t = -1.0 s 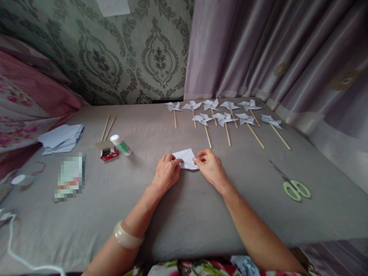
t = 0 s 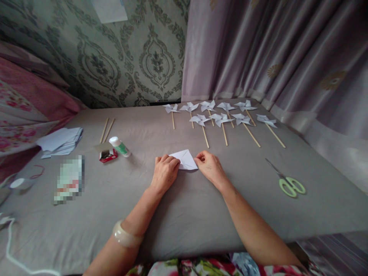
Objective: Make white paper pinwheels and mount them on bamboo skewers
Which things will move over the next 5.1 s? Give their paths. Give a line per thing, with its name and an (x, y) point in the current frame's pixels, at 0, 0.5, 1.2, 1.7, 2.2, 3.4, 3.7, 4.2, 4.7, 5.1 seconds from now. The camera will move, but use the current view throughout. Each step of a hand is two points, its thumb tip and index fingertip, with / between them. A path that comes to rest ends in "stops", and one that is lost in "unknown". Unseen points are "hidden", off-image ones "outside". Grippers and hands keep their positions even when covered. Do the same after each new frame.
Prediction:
left hand: (179, 163)/(179, 164) (188, 175)/(189, 173) (173, 168)/(177, 166) (170, 169)/(174, 167) (174, 167)/(177, 164) (176, 167)/(179, 164) (175, 168)/(181, 163) stops
right hand: (196, 159)/(196, 160) (198, 158)/(198, 159) (189, 169)/(183, 164) (181, 173)/(181, 173) (181, 172)/(181, 174) (184, 166)/(183, 165) stops

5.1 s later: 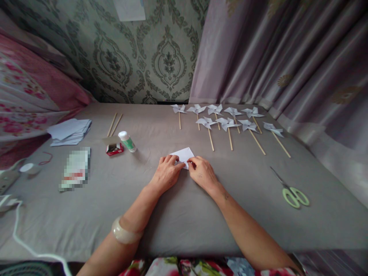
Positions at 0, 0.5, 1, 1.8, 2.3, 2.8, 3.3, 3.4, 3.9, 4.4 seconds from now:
left hand: (180, 168)/(186, 165) (181, 169)/(186, 166) (181, 170)/(186, 168) (174, 166)/(179, 165) (177, 165)/(173, 168) (170, 158)/(170, 159) (172, 155)/(173, 155) (172, 155)/(173, 154) (178, 169)/(180, 171) (178, 172)/(180, 173)
right hand: (190, 164)/(186, 163) (189, 166)/(185, 166) (193, 162)/(187, 160) (190, 162)/(185, 161) (206, 157)/(201, 154) (198, 165)/(191, 159) (186, 172)/(184, 171) (185, 173)/(184, 174) (185, 172)/(183, 173) (185, 168)/(183, 168)

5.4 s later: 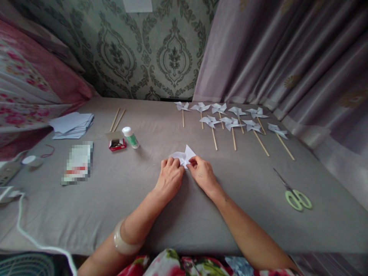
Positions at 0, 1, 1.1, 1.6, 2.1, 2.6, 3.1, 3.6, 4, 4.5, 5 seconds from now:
left hand: (182, 171)/(182, 174) (183, 171)/(182, 173) (183, 171)/(182, 173) (183, 171)/(183, 173) (183, 172)/(184, 173) (184, 172)/(184, 174) (183, 170)/(183, 171) (179, 165)/(175, 168) (180, 167)/(173, 169) (177, 166)/(174, 169) (173, 162)/(173, 163)
right hand: (188, 164)/(188, 162) (188, 164)/(185, 164) (188, 164)/(184, 163) (188, 166)/(184, 165) (195, 164)/(188, 160) (189, 166)/(184, 166) (191, 164)/(185, 161) (187, 166)/(183, 166) (203, 157)/(197, 153) (188, 167)/(187, 167) (200, 160)/(196, 158)

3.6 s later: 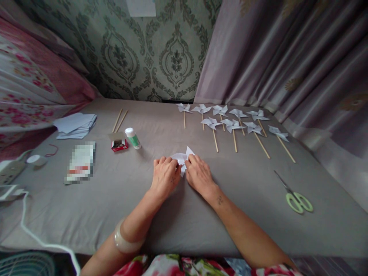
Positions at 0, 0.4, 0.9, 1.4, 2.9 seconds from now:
right hand: (189, 167)/(185, 167) (204, 158)/(198, 155) (189, 168)/(188, 168) (201, 161)/(197, 159) (188, 174)/(187, 175)

